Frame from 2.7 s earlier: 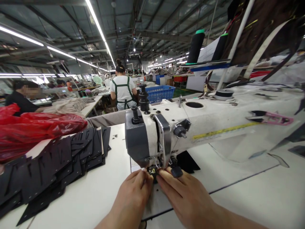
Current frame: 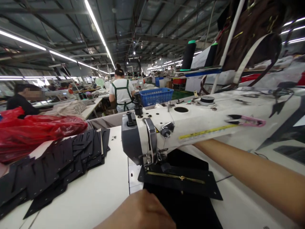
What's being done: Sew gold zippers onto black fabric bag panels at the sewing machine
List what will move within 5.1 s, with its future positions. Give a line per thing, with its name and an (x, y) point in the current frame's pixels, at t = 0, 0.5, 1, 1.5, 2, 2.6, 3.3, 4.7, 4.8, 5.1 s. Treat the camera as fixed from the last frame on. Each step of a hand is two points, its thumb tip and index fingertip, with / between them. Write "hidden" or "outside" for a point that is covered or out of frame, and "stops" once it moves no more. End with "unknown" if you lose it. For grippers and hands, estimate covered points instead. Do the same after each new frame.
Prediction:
black fabric panel with gold zipper: (180, 188) (188, 189) (184, 195) (180, 194) (180, 193) (178, 191) (176, 185) (160, 207) (151, 217) (153, 223)
black slotted sewing template: (179, 180) (173, 170) (170, 170) (171, 165) (172, 164) (170, 161) (170, 159) (159, 197) (148, 222) (149, 227)
left hand: outside outside/(208, 217) (146, 189)/(152, 182) (141, 176)/(145, 176) (144, 184)/(150, 180) (145, 180)/(151, 178) (144, 176)/(148, 177) (144, 192)/(149, 188) (143, 194)/(150, 191) (144, 195)/(151, 189)

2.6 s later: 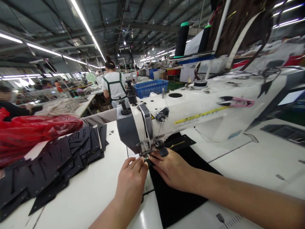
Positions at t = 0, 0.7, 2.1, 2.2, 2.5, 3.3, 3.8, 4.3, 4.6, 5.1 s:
black fabric panel with gold zipper: (176, 173) (174, 168) (160, 189) (153, 198) (155, 203) (171, 185) (180, 184) (179, 180) (178, 177) (181, 185)
black slotted sewing template: (168, 148) (168, 146) (158, 181) (150, 202) (151, 206) (163, 180) (162, 179) (156, 187) stops
left hand: (145, 167)/(150, 165) (143, 164)/(148, 164) (144, 178)/(149, 174) (144, 180)/(150, 176) (144, 180)/(151, 175) (150, 183)/(154, 178) (145, 173)/(149, 177) (147, 177)/(153, 172) (147, 175)/(153, 172) (146, 180)/(149, 181)
right hand: (156, 165)/(148, 162) (155, 164)/(148, 163) (165, 198)/(163, 172) (172, 213)/(164, 190) outside/(151, 226) (187, 189)/(170, 187) unknown

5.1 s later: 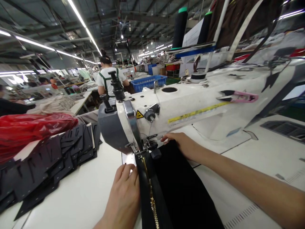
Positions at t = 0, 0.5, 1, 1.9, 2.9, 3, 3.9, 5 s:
black fabric panel with gold zipper: (175, 188) (179, 192) (176, 201) (177, 197) (175, 191) (175, 190) (172, 177) (172, 175)
black slotted sewing template: (151, 191) (154, 196) (152, 198) (155, 197) (152, 204) (152, 203) (152, 193) (153, 191)
left hand: (139, 182)/(143, 183) (139, 181)/(145, 182) (137, 184)/(144, 170) (138, 180)/(145, 168) (138, 187)/(147, 175) (138, 186)/(147, 174) (141, 184)/(147, 178) (144, 207)/(152, 198)
right hand: (168, 145)/(163, 143) (167, 142)/(170, 144) (152, 175)/(143, 165) (152, 169)/(142, 162) (152, 186)/(146, 183) (152, 185)/(145, 179) (154, 185)/(144, 171) (156, 190)/(147, 170)

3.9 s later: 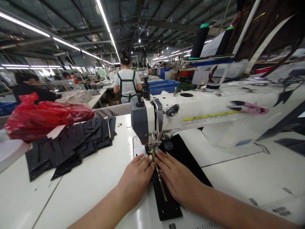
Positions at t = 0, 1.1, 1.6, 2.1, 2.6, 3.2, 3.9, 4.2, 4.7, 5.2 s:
black fabric panel with gold zipper: (179, 169) (179, 167) (174, 158) (173, 155) (174, 152) (173, 155) (176, 153) (176, 148) (176, 147) (175, 146)
black slotted sewing template: (160, 178) (160, 177) (157, 169) (156, 163) (155, 161) (155, 161) (155, 160) (154, 155) stops
left hand: (152, 169)/(156, 166) (153, 186)/(159, 182) (152, 174)/(158, 171) (151, 163)/(155, 163) (147, 165)/(157, 160) (142, 176)/(155, 168) (151, 168)/(156, 167) (151, 163)/(155, 162) (147, 165)/(153, 160) (149, 165)/(153, 163)
right hand: (163, 172)/(154, 161) (163, 176)/(156, 160) (160, 165)/(154, 153) (157, 155)/(152, 153) (156, 151)/(154, 151) (160, 182)/(154, 166) (164, 172)/(153, 166) (162, 164)/(152, 161) (161, 164)/(156, 155) (161, 160)/(155, 156)

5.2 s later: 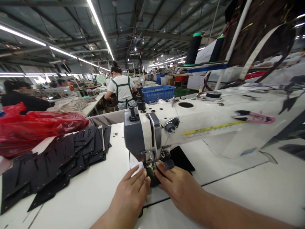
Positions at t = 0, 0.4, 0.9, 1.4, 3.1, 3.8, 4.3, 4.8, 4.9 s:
black fabric panel with gold zipper: (176, 160) (175, 158) (175, 157) (174, 157) (186, 183) (179, 187) (188, 192) (182, 193) (182, 193)
black slotted sewing template: (152, 170) (152, 169) (151, 169) (151, 168) (148, 168) (177, 171) (173, 167) (176, 165) (175, 165)
left hand: (147, 188)/(153, 182) (147, 177)/(151, 174) (146, 176)/(149, 174) (146, 174)/(150, 175) (132, 186)/(141, 189) (203, 218)/(212, 213) (145, 184)/(149, 175) (145, 181)/(152, 179) (146, 181)/(152, 178)
right hand: (161, 179)/(155, 173) (157, 172)/(152, 174) (157, 169)/(150, 169) (158, 172)/(152, 170) unknown

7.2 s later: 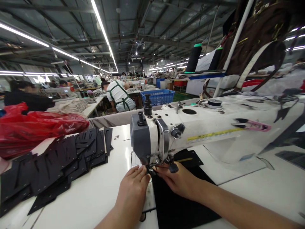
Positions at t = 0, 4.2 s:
black fabric panel with gold zipper: (180, 188) outside
black slotted sewing template: (176, 163) outside
left hand: (147, 178)/(152, 179) outside
right hand: (161, 175)/(155, 178) outside

